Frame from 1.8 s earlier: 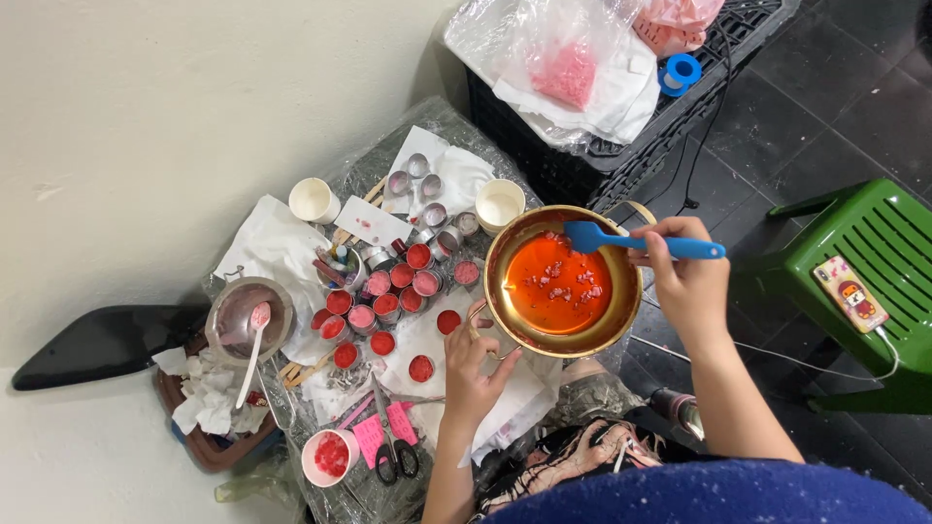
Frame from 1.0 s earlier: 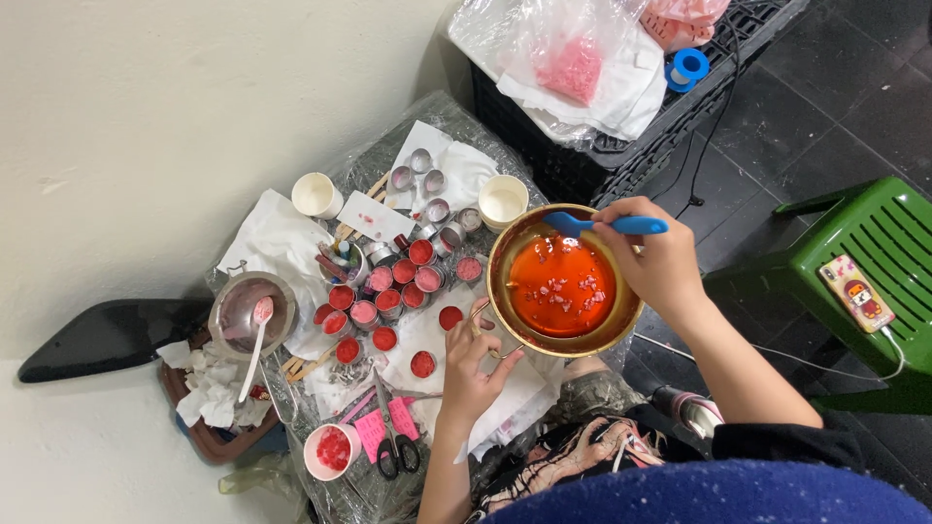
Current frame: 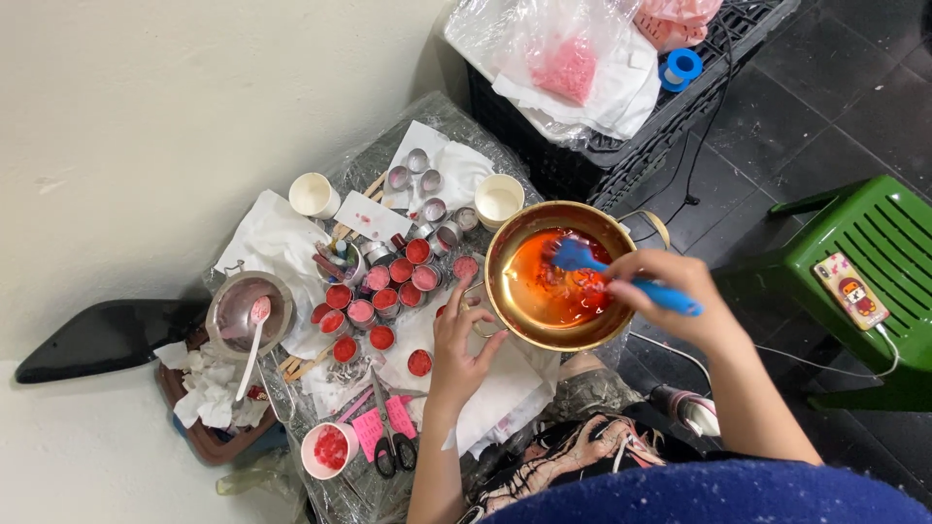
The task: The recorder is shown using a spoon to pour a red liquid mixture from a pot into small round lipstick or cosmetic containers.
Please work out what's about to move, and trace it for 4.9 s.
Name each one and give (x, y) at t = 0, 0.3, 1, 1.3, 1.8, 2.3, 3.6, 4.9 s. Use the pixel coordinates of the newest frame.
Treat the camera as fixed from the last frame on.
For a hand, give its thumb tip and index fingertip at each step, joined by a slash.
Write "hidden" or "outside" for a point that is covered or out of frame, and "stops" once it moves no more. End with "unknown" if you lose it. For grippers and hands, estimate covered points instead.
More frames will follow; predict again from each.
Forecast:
blue silicone spatula: (626, 278) (653, 287) (656, 282) (651, 285) (615, 282) (557, 252) (566, 281) (619, 287)
left hand: (507, 332)/(490, 322) (497, 322)/(480, 288) (482, 291)/(458, 238) (476, 279)/(454, 227) (479, 270)/(461, 223) (463, 256)/(470, 244) (458, 260)/(464, 257) (471, 233)/(475, 228)
right hand: (612, 288)/(620, 281) (643, 275)/(643, 282) (648, 258)/(643, 273) (641, 264)/(635, 279) (602, 284)/(604, 283) (555, 262)/(552, 252) (562, 295)/(558, 285) (612, 293)/(614, 291)

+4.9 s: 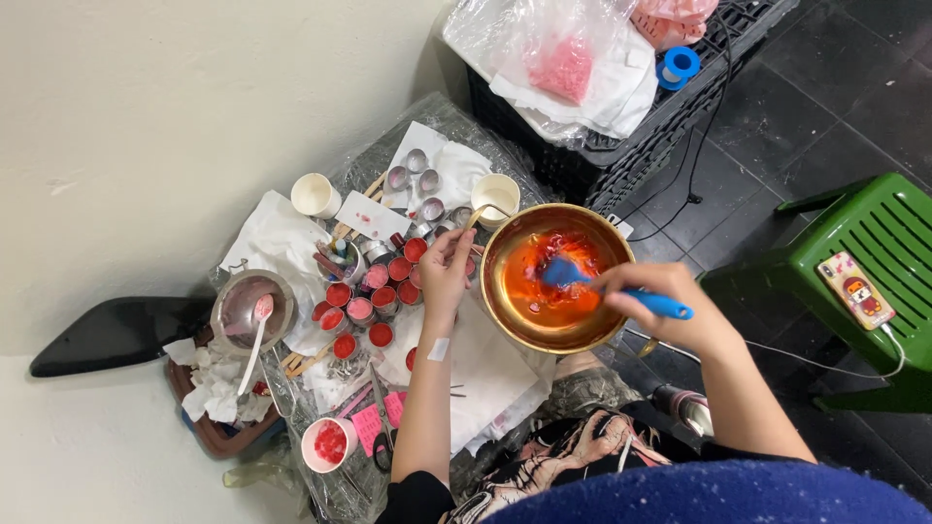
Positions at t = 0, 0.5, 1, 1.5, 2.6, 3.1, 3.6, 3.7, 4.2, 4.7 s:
blue silicone spatula: (616, 290) (642, 290) (611, 276) (643, 290) (670, 298) (670, 296) (655, 305) (661, 308) (659, 316) (628, 333)
left hand: (469, 234)/(473, 229) (464, 235)/(473, 231) (471, 230)/(479, 227) (477, 213)/(481, 211) (411, 320)/(412, 306) (363, 413)/(341, 403) (387, 427)/(368, 421) (424, 415)/(411, 405) (453, 410)/(450, 402) (431, 422)/(422, 424)
right hand: (608, 296)/(611, 294) (642, 269)/(635, 295) (604, 280)/(599, 273) (642, 264)/(641, 298) (685, 286)/(667, 301) (679, 281)/(676, 277) (658, 285)/(661, 288) (666, 289)/(666, 289) (668, 301)/(667, 296) (646, 337)/(651, 315)

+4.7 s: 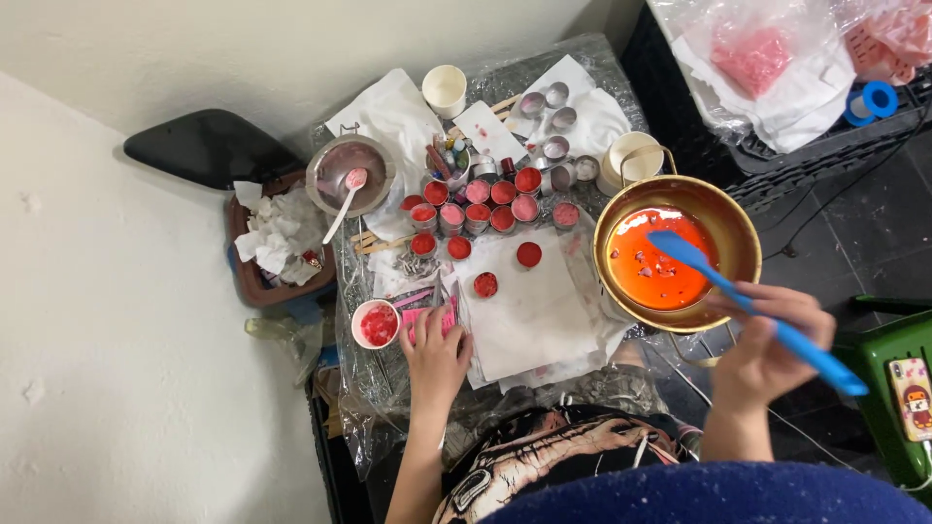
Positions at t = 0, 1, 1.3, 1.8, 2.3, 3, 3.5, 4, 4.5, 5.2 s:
blue silicone spatula: (750, 307) (361, 213) stops
black-handled scissors: (438, 303) hidden hidden hidden hidden (427, 328) stops
small tin of red wax: hidden hidden hidden hidden hidden hidden hidden (461, 295) (458, 291) (508, 318)
small tin of pink wax: (451, 215) (451, 215) (451, 215) (451, 215) (466, 208) (462, 268) (483, 280) (492, 265) (489, 216) (473, 193)
left hand: (469, 338)/(459, 337) (464, 312)/(456, 300) (464, 317)/(456, 311) (473, 295)/(470, 284) (462, 240)/(445, 218) (470, 286)/(453, 252) (489, 298)/(469, 265) (479, 313)/(456, 273) (475, 298)/(454, 273) (515, 333)/(509, 302)
right hand: (762, 319)/(767, 306) (380, 237)/(347, 207) (491, 227)/(469, 183) (461, 221)/(466, 195) (466, 225)/(462, 188) (493, 253)/(481, 216) (487, 297)/(488, 260) (494, 282)/(485, 250) (482, 235)/(489, 200) (478, 214)/(483, 179)

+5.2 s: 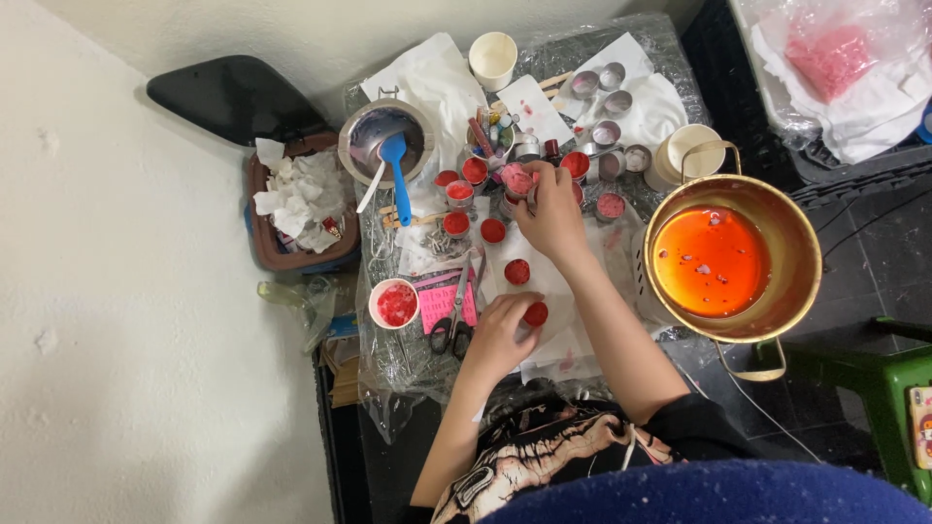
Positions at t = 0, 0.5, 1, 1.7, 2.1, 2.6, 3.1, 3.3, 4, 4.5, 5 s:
long white plastic spoon: (374, 180) (374, 180) (374, 180) (374, 180) (376, 187) (385, 198) (363, 185) (365, 191) (500, 282) (703, 315) (779, 304)
small tin of red wax: (517, 271) (513, 269) (517, 251) stops
small tin of red wax: (534, 313) (517, 309) (510, 310) (511, 313) (515, 306) (524, 309) (534, 305) (537, 295) (539, 288) stops
left hand: (539, 328)/(538, 297) (518, 330)/(520, 295) (529, 312)/(511, 288) (473, 281)/(460, 265) (387, 224)/(372, 201) (364, 230)/(367, 211) (350, 195)/(353, 179) (345, 202)/(352, 185) (499, 330)/(494, 329) (569, 355)/(576, 342) (521, 317)/(519, 307)
right hand: (518, 202)/(529, 166) (516, 263)/(524, 226) (521, 251)/(530, 227) (508, 304)/(508, 295) (518, 293)/(524, 290) (511, 286)/(517, 275) (532, 321)/(530, 293) (534, 311)/(531, 282) (540, 305)/(563, 271) (705, 327)/(697, 311) (805, 306)/(815, 310)

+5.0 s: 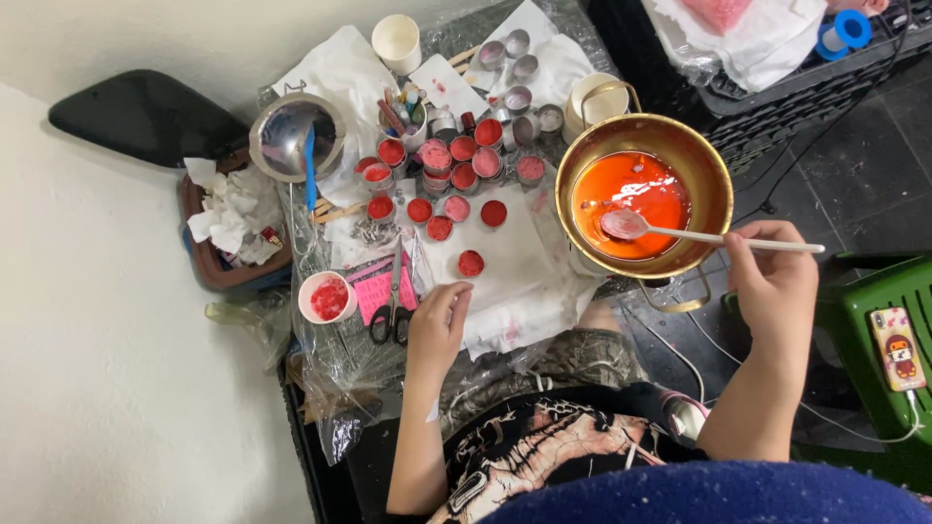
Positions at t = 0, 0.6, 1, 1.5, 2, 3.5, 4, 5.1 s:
gold two-handled pot: (644, 195) (644, 195) (655, 193) (667, 189) (649, 184) stops
long white plastic spoon: (706, 237) (729, 236) (739, 239) (736, 226) (730, 181) (632, 228) (561, 278) (542, 286)
small tin of red wax: (470, 263) (470, 263) (470, 263) (470, 263) hidden (471, 258) hidden (473, 288)
left hand: (470, 295)/(469, 286) (587, 281)/(605, 260) (661, 308)/(672, 299) (649, 253)/(653, 247) (547, 161)/(550, 150) (480, 277)/(453, 246) (485, 307)/(452, 269) (482, 323)/(441, 279)
right hand: (729, 235)/(740, 237) (757, 237)/(767, 236) (771, 242)/(781, 245) (764, 237)/(770, 244) (762, 184)/(775, 185) (671, 227)/(685, 226) (591, 279)/(603, 275) (562, 290)/(573, 286)

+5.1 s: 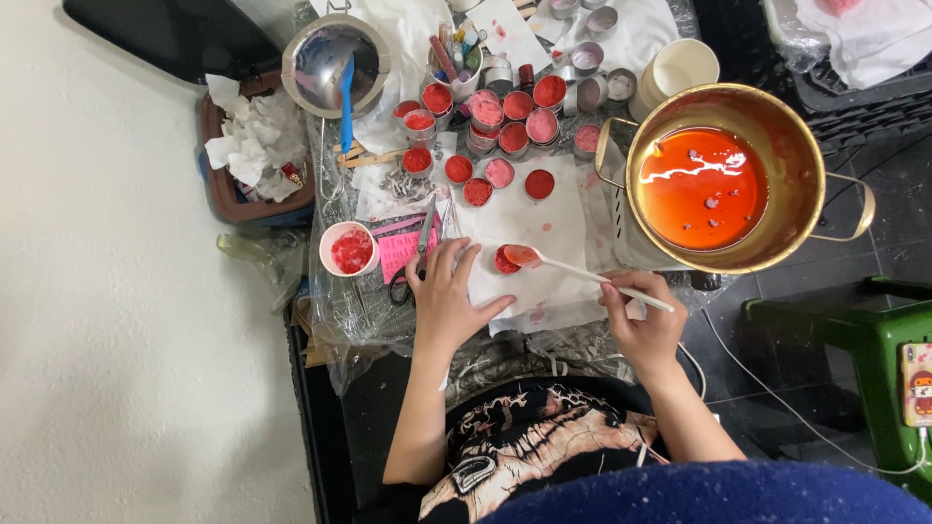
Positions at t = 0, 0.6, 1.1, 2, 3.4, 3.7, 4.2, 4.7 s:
long white plastic spoon: (585, 274) (583, 278) (613, 281) (742, 232) stops
paper cup of red wax bits: (348, 249) (348, 249) (348, 249) (348, 249) (358, 257) (403, 263) (449, 272) (455, 278)
pink tweezers: (396, 226) (396, 226) (396, 226) (396, 226) hidden (463, 218) (495, 259) (495, 259)
left hand: (512, 301)/(476, 248) (529, 299)/(468, 234) (534, 298)/(463, 232) (531, 300)/(454, 232) (382, 267)/(306, 255) (426, 275)/(360, 257) (463, 285)/(413, 262) (465, 287)/(421, 268)
right hand: (607, 281)/(620, 279) (604, 287)/(615, 283) (636, 288)/(650, 285) (875, 295)/(897, 306) (404, 222)/(405, 207) (455, 234)/(455, 206) (479, 261)/(488, 254) (474, 259)/(483, 255)

